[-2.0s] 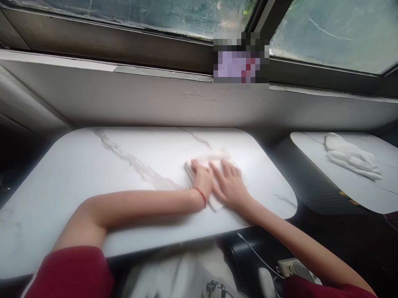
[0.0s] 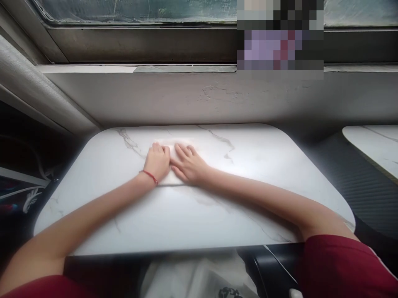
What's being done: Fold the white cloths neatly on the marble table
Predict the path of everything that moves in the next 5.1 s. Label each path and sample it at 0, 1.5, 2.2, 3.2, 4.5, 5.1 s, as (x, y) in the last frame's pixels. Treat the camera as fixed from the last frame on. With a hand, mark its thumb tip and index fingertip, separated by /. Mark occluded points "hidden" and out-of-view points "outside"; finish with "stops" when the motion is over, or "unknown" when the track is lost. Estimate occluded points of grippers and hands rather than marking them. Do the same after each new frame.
folded white cloth: (174, 164) (155, 165) (110, 210) (126, 142) (168, 182) (186, 136)
left hand: (164, 158)/(162, 150) (145, 163)/(146, 158) (92, 212)/(96, 197) (115, 143)/(117, 141) (156, 161)/(154, 167) (180, 128)/(180, 126)
right hand: (171, 168)/(168, 156) (155, 170)/(151, 158) (98, 227)/(96, 203) (120, 147)/(118, 141) (167, 187)/(160, 172) (189, 136)/(185, 131)

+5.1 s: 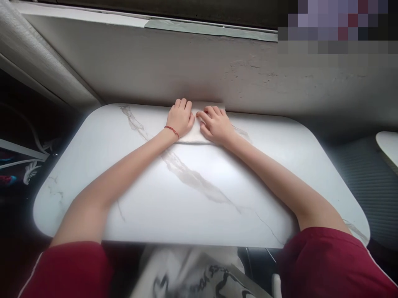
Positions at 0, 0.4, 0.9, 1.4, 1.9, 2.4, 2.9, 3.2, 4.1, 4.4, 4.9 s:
folded white cloth: (198, 123) (198, 122) (203, 138) (232, 209) (241, 166) (248, 127) (250, 131) (263, 150) (318, 178) (278, 131) (273, 124)
left hand: (192, 113)/(191, 110) (193, 119)/(192, 110) (193, 126)/(193, 122) (232, 185)/(229, 183) (232, 157)/(235, 147) (242, 121)/(239, 117) (243, 126)/(240, 122) (253, 142)/(250, 135) (308, 191)/(311, 172) (272, 142)/(273, 125) (263, 133)/(265, 121)
right hand: (202, 123)/(197, 117) (202, 124)/(197, 117) (205, 141)/(204, 136) (235, 211)/(234, 198) (234, 168)/(237, 148) (245, 127)/(248, 113) (245, 130)/(253, 119) (257, 148)/(264, 136) (321, 179)/(322, 165) (283, 131)/(280, 120) (272, 121)/(271, 120)

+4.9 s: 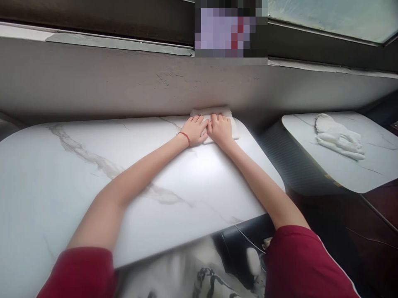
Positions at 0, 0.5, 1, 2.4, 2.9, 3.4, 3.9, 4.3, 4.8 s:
folded white cloth: (213, 124) (211, 144) (190, 193) (158, 130) (154, 189) (128, 188) (106, 146) (100, 137) (98, 136)
left hand: (206, 133)/(207, 123) (204, 152)/(200, 139) (185, 211)/(183, 185) (144, 131)/(150, 119) (137, 190)/(147, 171) (123, 181)/(122, 166) (96, 143)/(99, 133) (89, 133)/(89, 123) (88, 134)/(85, 121)
right hand: (211, 122)/(212, 121) (208, 145)/(205, 133) (194, 199)/(189, 180) (148, 132)/(153, 121) (151, 197)/(147, 178) (129, 189)/(123, 175) (100, 150)/(96, 138) (92, 137)/(86, 128) (92, 137)/(87, 131)

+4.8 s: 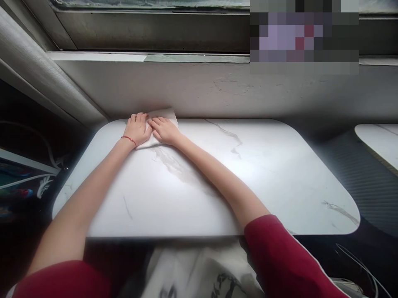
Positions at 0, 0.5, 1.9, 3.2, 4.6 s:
folded white cloth: (155, 129) (161, 178) (149, 132) (217, 149) (238, 130)
left hand: (150, 126)/(148, 116) (153, 171)/(155, 159) (145, 132)/(142, 122) (214, 149)/(208, 137) (235, 128)/(233, 122)
right hand: (153, 130)/(149, 125) (155, 181)/(152, 167) (147, 136)/(142, 132) (221, 156)/(209, 146) (241, 133)/(231, 125)

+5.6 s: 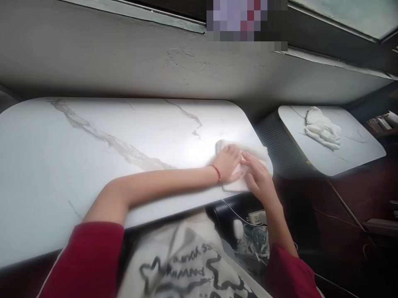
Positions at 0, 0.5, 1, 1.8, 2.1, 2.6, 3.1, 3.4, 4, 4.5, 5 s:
folded white cloth: (241, 166) (248, 143) (224, 113) (217, 146) (207, 176) (172, 122) (164, 114) (165, 120) (174, 169) (129, 132) (107, 117)
left hand: (242, 171)/(238, 153) (246, 146)/(242, 130) (226, 116)/(220, 102) (216, 151)/(211, 131) (204, 184)/(201, 160) (168, 125)/(163, 109) (161, 119)/(155, 103) (161, 126)/(157, 110) (164, 170)/(164, 154) (122, 134)/(119, 119) (99, 122)/(96, 109)
right hand: (249, 172)/(236, 160) (249, 146)/(243, 134) (226, 115)/(219, 107) (220, 151)/(212, 134) (209, 185)/(204, 164) (170, 127)/(165, 113) (164, 119)/(158, 107) (166, 128)/(160, 114) (167, 185)/(163, 160) (129, 144)/(121, 124) (106, 123)/(97, 112)

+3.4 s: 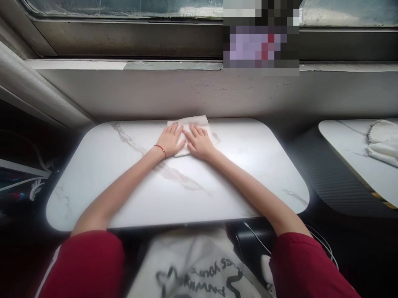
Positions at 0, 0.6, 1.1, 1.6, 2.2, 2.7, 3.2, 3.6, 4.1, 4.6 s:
folded white cloth: (188, 136) (191, 180) (158, 145) (145, 134) (147, 184) (104, 191) (114, 151) (136, 139) (169, 174) (202, 161)
left hand: (184, 141)/(182, 127) (182, 179)/(184, 165) (153, 147)/(153, 136) (139, 137)/(139, 128) (138, 184)/(142, 175) (89, 198)/(91, 180) (108, 152)/(105, 141) (131, 140)/(127, 131) (166, 177)/(162, 161) (200, 161)/(199, 148)
right hand: (188, 143)/(184, 131) (184, 193)/(182, 170) (158, 155)/(154, 139) (144, 138)/(139, 130) (145, 198)/(142, 183) (87, 214)/(83, 190) (108, 163)/(101, 148) (130, 151)/(123, 136) (168, 191)/(155, 169) (202, 173)/(193, 152)

